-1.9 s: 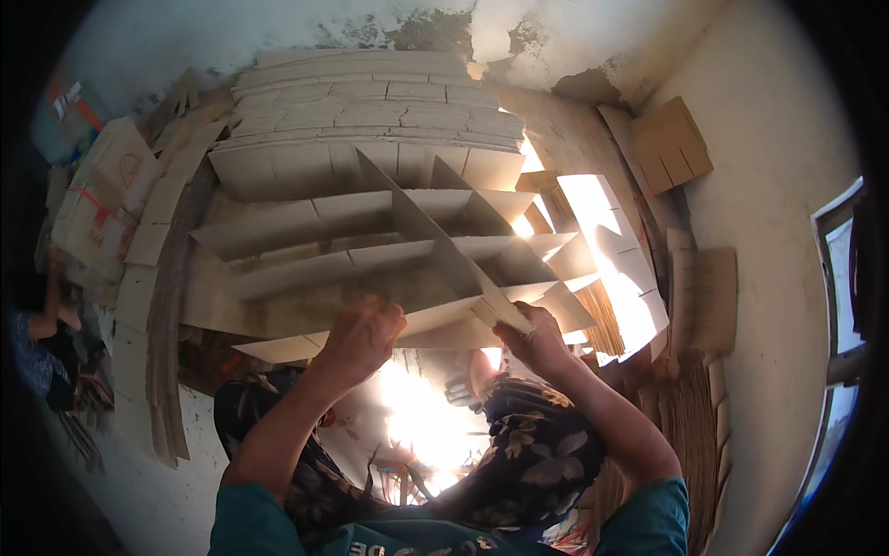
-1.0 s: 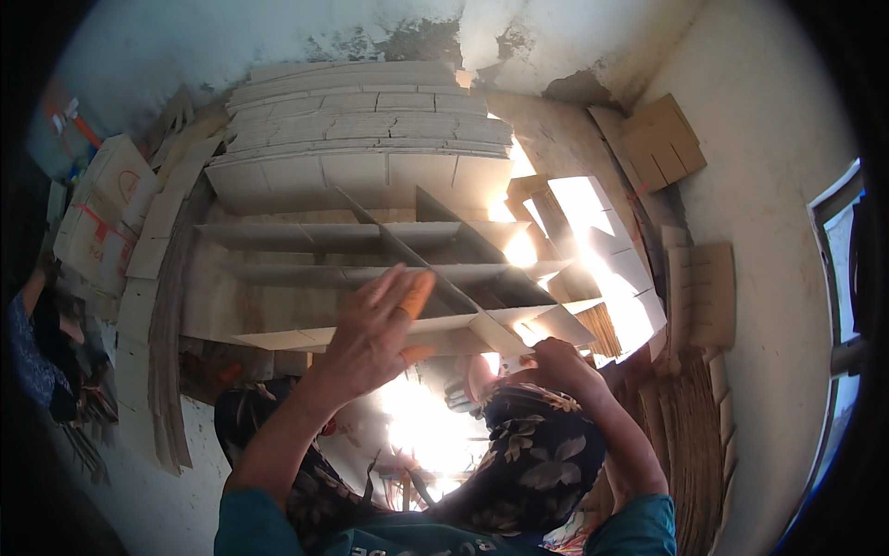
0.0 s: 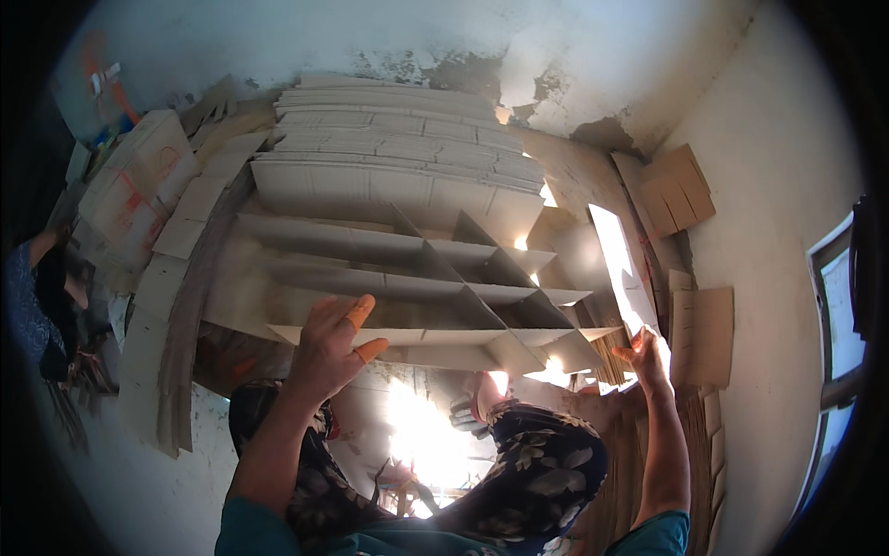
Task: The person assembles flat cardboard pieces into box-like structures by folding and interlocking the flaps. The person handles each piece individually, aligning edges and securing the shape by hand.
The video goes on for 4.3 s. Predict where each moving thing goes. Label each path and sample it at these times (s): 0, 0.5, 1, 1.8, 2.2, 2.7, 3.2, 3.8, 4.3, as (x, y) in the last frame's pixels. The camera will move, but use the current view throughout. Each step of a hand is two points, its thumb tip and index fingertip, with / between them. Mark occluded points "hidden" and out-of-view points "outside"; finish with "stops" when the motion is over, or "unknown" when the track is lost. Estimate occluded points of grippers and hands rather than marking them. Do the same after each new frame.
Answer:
cardboard divider grid: (410, 292) (373, 290) (349, 279) (353, 290) (384, 287) (417, 289) (428, 291) (417, 290) (374, 298)
short slotted cardboard strip: (625, 278) (538, 207) (418, 242) (394, 264) (390, 275) (384, 283) stops
short slotted cardboard strip: hidden hidden (601, 284) (601, 284) (601, 284) (601, 284) (618, 283) (635, 268) (579, 196)
left hand: (380, 345)/(369, 302) (377, 342)/(378, 323) (380, 339)/(381, 330) (380, 336)/(383, 329) (383, 334)/(386, 320) (376, 341)/(375, 314) (364, 334)/(363, 308) (345, 327)/(335, 302) (308, 337)/(298, 305)
right hand: (615, 346)/(635, 344) (612, 283)/(616, 262) (490, 309)/(484, 258) (470, 325)/(456, 272) (448, 340)/(430, 297) (628, 294)/(642, 273) (622, 339)/(630, 327) (640, 330)/(645, 337) (627, 278)/(646, 222)

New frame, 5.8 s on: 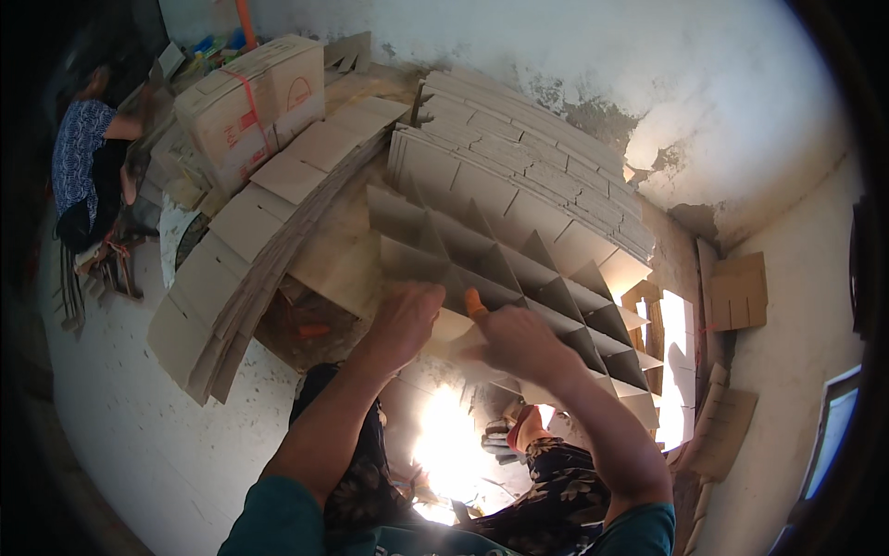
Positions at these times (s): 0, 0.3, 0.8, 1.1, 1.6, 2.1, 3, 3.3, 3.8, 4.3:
cardboard divider grid: (507, 285) (509, 295) (481, 302) (268, 175) (322, 154) hidden hidden hidden hidden hidden
short slotted cardboard strip: (676, 364) (676, 364) (676, 364) (676, 364) (664, 364) (717, 299) (677, 251) (659, 244) (652, 248) (652, 241)
long slotted cardboard strip: hidden hidden hidden hidden (526, 220) (524, 221) (559, 278) (565, 287) (574, 337) (576, 337)
left hand: (432, 316)/(438, 294) (455, 325)/(483, 263) (432, 324)/(458, 296) (233, 232)/(224, 201) (471, 255)/(480, 223) (559, 233)/(575, 219) (582, 298)/(585, 297) (593, 318)/(600, 313) (574, 249)/(587, 224) (576, 241)/(583, 242)
right hand: (475, 345)/(474, 291) (563, 287)/(600, 262) (579, 359)/(574, 313) (643, 355)/(663, 328) (635, 415)/(649, 398) (692, 389)/(728, 365) (650, 343)/(689, 315) (635, 347)/(666, 311) (626, 350)/(654, 322) (622, 347)/(656, 321)

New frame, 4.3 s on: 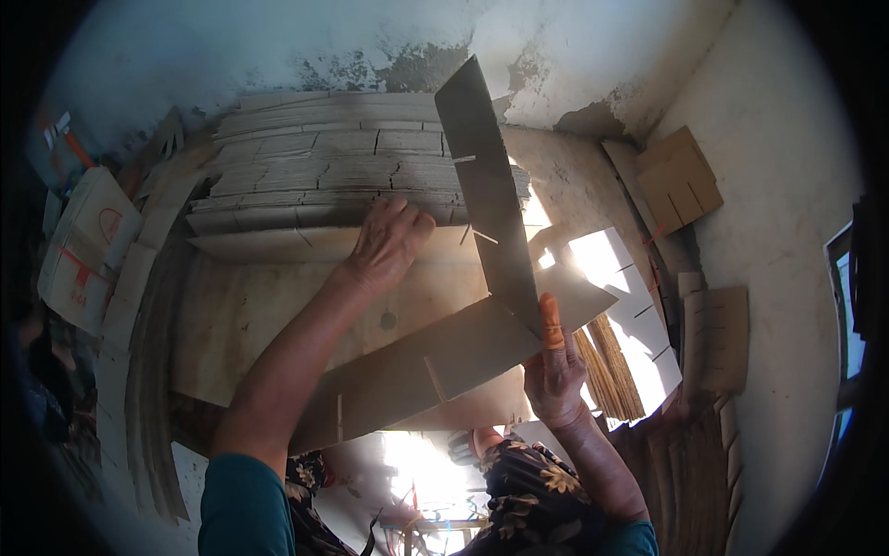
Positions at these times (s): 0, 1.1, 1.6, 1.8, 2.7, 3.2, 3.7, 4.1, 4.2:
short slotted cardboard strip: (489, 195) (505, 209) (506, 225) (508, 233) (510, 253) (530, 245) (526, 261) stops
long slotted cardboard strip: (431, 367) (439, 372) (442, 376) (446, 371) (454, 399) (463, 416) (463, 425) stops
long slotted cardboard strip: (347, 243) (377, 251) (398, 265) (408, 293) (434, 339) (451, 372) (451, 387) (453, 395) (455, 396)
long slotted cardboard strip: hidden (346, 228) (346, 228) (346, 228) (383, 254) (387, 257) stops
left hand: (414, 232)/(421, 229) (442, 254)/(456, 240) (445, 276)/(461, 259) (472, 303)/(477, 290) (407, 249)/(408, 247) (416, 237)/(411, 240) (415, 244)/(413, 248) stops
right hand: (520, 341)/(547, 297) (527, 344)/(554, 300) (529, 350)/(547, 306) (532, 349)/(547, 300) (548, 384)/(558, 350) (559, 394)/(575, 354) (563, 402)/(580, 366) stops

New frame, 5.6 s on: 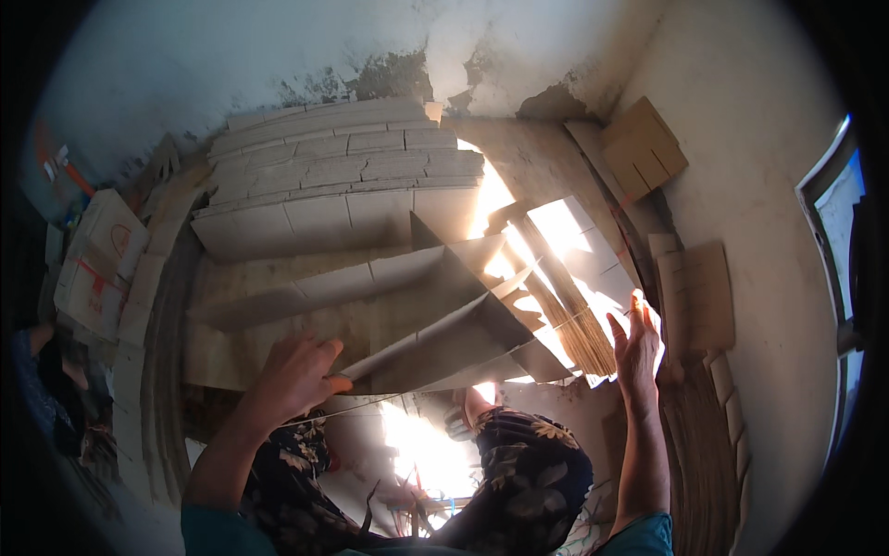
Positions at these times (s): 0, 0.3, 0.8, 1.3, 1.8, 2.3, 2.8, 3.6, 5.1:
short slotted cardboard strip: (482, 292) (484, 288) (484, 290) (463, 279) (463, 274) (463, 270) (463, 266) (480, 275) (483, 278)
long slotted cardboard strip: (431, 382) (428, 381) (413, 366) (391, 376) (398, 379) (396, 378) (398, 371) (396, 372) (386, 374)
long slotted cardboard strip: (410, 354) (399, 320) (397, 321) (356, 334) (353, 332) (342, 330) (343, 320) (352, 314) (355, 315)
long slotted cardboard strip: (368, 278) (365, 277) (365, 277) (341, 284) (337, 285) (326, 286) (327, 276) stops
short slotted cardboard strip: (586, 264) (591, 273) (587, 272) (483, 227) (400, 280) (387, 291) (382, 299) (393, 301) (403, 299)
short slotted cardboard strip: hidden hidden hidden hidden (569, 283) (569, 283) (569, 283) (569, 283) (575, 176)
left hand: (345, 381)/(329, 363) (323, 338)/(318, 322) (356, 381)/(352, 376) (375, 379)/(373, 361) (374, 380)/(381, 367) (382, 374)/(386, 360) (382, 367)/(385, 359) (382, 369)/(384, 350) (335, 374)/(320, 344)
right hand: (606, 322)/(635, 296) (593, 345)/(614, 332) (598, 333)/(614, 329) (601, 307)/(616, 226) (520, 347)/(512, 277) (496, 344)/(490, 281) (467, 351)/(446, 290) (465, 379)/(446, 323) (624, 267)/(630, 245)

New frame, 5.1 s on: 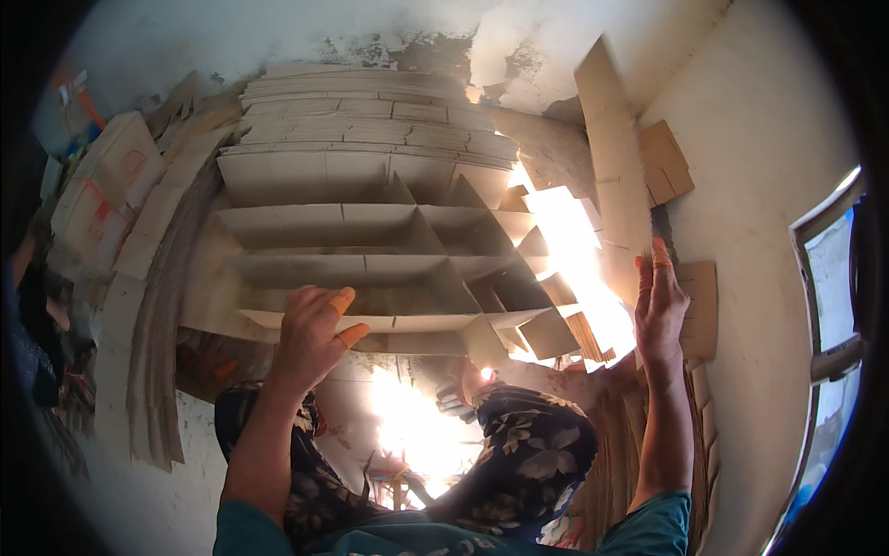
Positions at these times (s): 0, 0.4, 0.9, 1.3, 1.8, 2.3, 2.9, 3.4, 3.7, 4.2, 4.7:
long slotted cardboard strip: (410, 332) (380, 335) (381, 333) (379, 332) (384, 331) (410, 330) (408, 333) (363, 330) (339, 326) (338, 330) (436, 319)
long slotted cardboard strip: (389, 270) (351, 268) (343, 269) (341, 268) (361, 271) (390, 272) (387, 273) (321, 272) (289, 270) (279, 269) (356, 266)
long slotted cardboard strip: (378, 225) (332, 224) (322, 223) (320, 223) (348, 228) (380, 228) (379, 230) (290, 229) (265, 233) (255, 230) (344, 225)
short slotted cardboard strip: (447, 257) (440, 249) (432, 240) (425, 232) (446, 255) (455, 260) (453, 260) (437, 242) (427, 231) (428, 234) (435, 248)
short slotted cardboard strip: (615, 174) (413, 223) (390, 230) (379, 246) (370, 264) (373, 261) (372, 260) hidden hidden hidden (370, 247)
short slotted cardboard strip: (576, 264) (576, 264) (576, 264) (576, 264) (576, 264) (576, 264) (635, 219) (311, 214) (288, 231) (288, 245) (288, 250)
left hand: (358, 327)/(351, 295) (362, 327)/(363, 315) (367, 324)/(364, 313) (365, 323)/(366, 311) (367, 324)/(368, 312) (356, 333)/(351, 297) (325, 326)/(314, 292) (312, 322)/(309, 309) (318, 322)/(316, 312) (319, 318)/(319, 308) (317, 310)/(317, 296)
right hand: (639, 259)/(647, 241) (484, 302)/(487, 243) (455, 300)/(455, 244) (435, 293)/(423, 243) (414, 320)/(392, 283) (615, 289)/(639, 265) (649, 278)/(657, 251) (421, 294)/(417, 230) (380, 291)/(371, 243) (356, 285)/(341, 258) (348, 313)/(345, 298)

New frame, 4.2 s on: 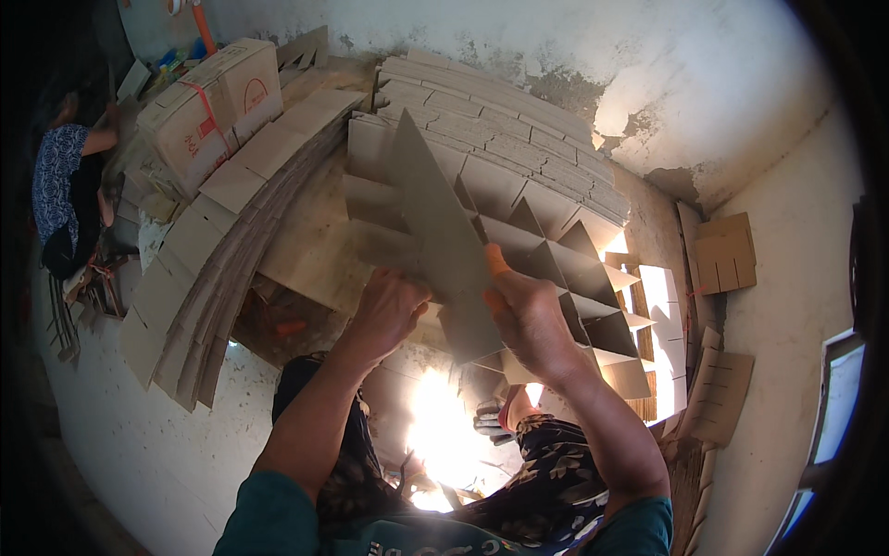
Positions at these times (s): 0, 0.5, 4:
long slotted cardboard strip: (438, 327) (535, 342) hidden
long slotted cardboard strip: (396, 250) (479, 273) hidden
long slotted cardboard strip: (382, 204) (479, 231) hidden
short slotted cardboard strip: (664, 338) (664, 338) (668, 250)
left hand: (421, 310)/(425, 300) (422, 302)/(428, 289) (513, 193)/(531, 179)
right hand: (490, 293)/(483, 263) (462, 315)/(463, 300) (642, 331)/(673, 306)

